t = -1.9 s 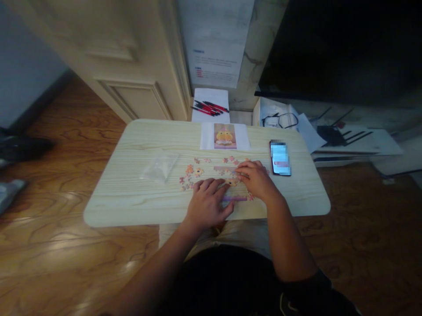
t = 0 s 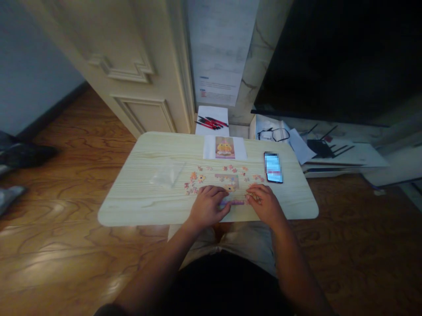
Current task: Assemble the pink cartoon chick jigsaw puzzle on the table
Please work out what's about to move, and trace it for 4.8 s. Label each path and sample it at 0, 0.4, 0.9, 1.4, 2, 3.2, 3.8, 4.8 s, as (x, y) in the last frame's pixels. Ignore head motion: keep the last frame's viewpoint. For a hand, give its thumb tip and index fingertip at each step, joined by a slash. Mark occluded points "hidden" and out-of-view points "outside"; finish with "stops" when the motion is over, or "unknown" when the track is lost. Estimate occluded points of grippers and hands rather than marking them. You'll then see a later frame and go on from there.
left hand: (230, 203)/(230, 195) (231, 204)/(231, 191) (230, 204)/(231, 193) (229, 204)/(230, 193) (245, 218)/(247, 210) (257, 219)/(258, 200) (256, 218)/(258, 202) (256, 219)/(257, 205)
right hand: (250, 196)/(246, 192) (256, 192)/(252, 188) (251, 201)/(246, 196) (255, 196)/(254, 197) (259, 196)/(259, 196) (267, 200)/(266, 200) (267, 193)/(262, 191) (267, 200)/(265, 199)

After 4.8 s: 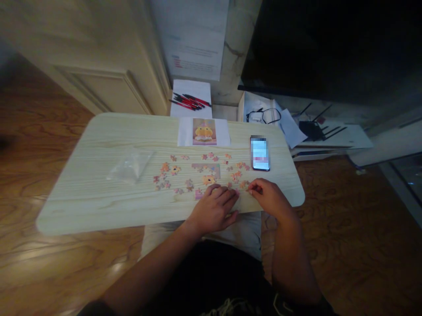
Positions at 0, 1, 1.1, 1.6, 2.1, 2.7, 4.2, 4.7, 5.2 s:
orange and pink puzzle piece: (248, 187) (243, 183) (242, 184) (236, 189) (231, 188) hidden hidden hidden hidden
left hand: (238, 213)/(240, 197) (236, 216)/(234, 210) (235, 216)/(234, 211) (236, 208)/(238, 199) (187, 197)/(188, 188) (193, 188)/(197, 181) (228, 189)/(235, 188) (227, 192)/(234, 190) (219, 184)/(223, 183)
right hand: (252, 191)/(249, 190) (248, 189)/(245, 188) (244, 191)/(242, 190) (240, 195)/(235, 192) (234, 194)/(232, 190) (229, 189)/(228, 187) (240, 188)/(238, 185) (239, 186)/(238, 186) (246, 184)/(243, 183)

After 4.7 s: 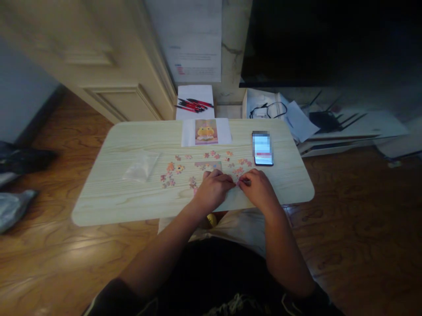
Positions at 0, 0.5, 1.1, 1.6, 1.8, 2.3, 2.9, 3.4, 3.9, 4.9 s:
pink puzzle piece: hidden hidden (233, 184) (226, 180) (224, 177) (221, 173) (205, 170) (207, 170) (210, 170) (211, 170)
left hand: (229, 188)/(236, 186) (219, 180)/(223, 179) (208, 190)/(209, 184) (203, 185)/(204, 174) (202, 185)/(203, 174) (201, 181)/(196, 166) (200, 181)/(199, 172) (198, 181)/(202, 172) (204, 182)/(207, 173) (204, 179)/(209, 174)
right hand: (241, 182)/(240, 182) (248, 180)/(245, 179) (237, 185)/(235, 182) (226, 181)/(227, 180) (224, 178)/(226, 179) (222, 174)/(223, 172) (208, 172)/(208, 170) (213, 169)/(208, 168) (216, 170)/(212, 169) (217, 169)/(214, 171)

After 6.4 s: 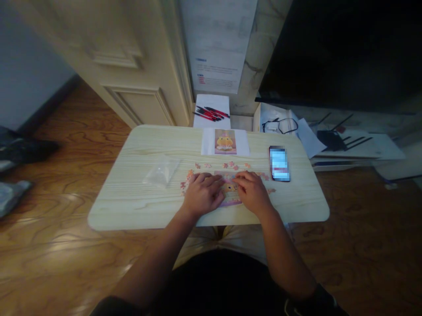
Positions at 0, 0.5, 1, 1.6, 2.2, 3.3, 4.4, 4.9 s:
left hand: (221, 192)/(226, 183) (220, 194)/(227, 184) (214, 183)/(218, 177) (192, 188)/(197, 181) (207, 183)/(215, 181) (218, 190)/(218, 184) (220, 191)/(224, 187) (224, 201)/(228, 189)
right hand: (241, 185)/(230, 181) (237, 187)/(225, 182) (239, 184)/(231, 182) (227, 178)/(221, 175) (243, 178)/(237, 176) (237, 185)/(233, 181) stops

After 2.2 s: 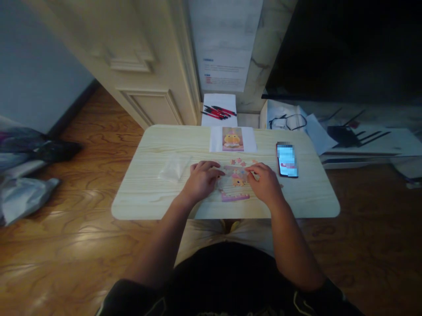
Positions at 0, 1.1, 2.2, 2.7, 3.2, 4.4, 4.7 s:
left hand: (215, 178)/(223, 176) (227, 184)/(226, 179) (228, 185)/(232, 182) (232, 195)/(236, 184) (225, 194)/(230, 192) (229, 200)/(235, 196) (228, 200)/(233, 198)
right hand: (250, 173)/(245, 171) (245, 180)/(240, 176) (244, 180)/(240, 176) (245, 178)/(240, 176) (237, 200)/(233, 200) (243, 191)/(239, 191) (244, 191)/(240, 192)

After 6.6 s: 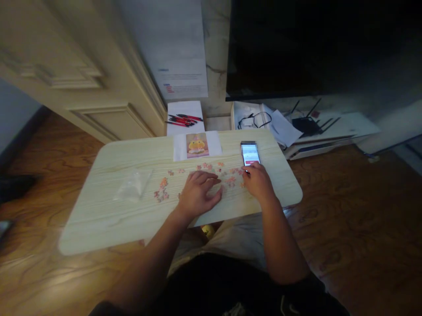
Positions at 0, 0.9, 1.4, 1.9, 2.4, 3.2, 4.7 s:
pale pink puzzle piece: (243, 171) (215, 183) (212, 184) (213, 186) (213, 186) (212, 186) hidden
left hand: (220, 190)/(221, 183) (204, 201)/(207, 188) (205, 201)/(208, 189) (205, 202)/(210, 186) (207, 204)/(210, 186) (204, 196)/(213, 183) (203, 197)/(208, 188)
right hand: (244, 172)/(241, 170) (217, 183)/(215, 183) (215, 184)/(214, 185) (214, 186)/(217, 186) (216, 186)/(217, 185) (214, 187)/(214, 189) (213, 175)/(209, 174)

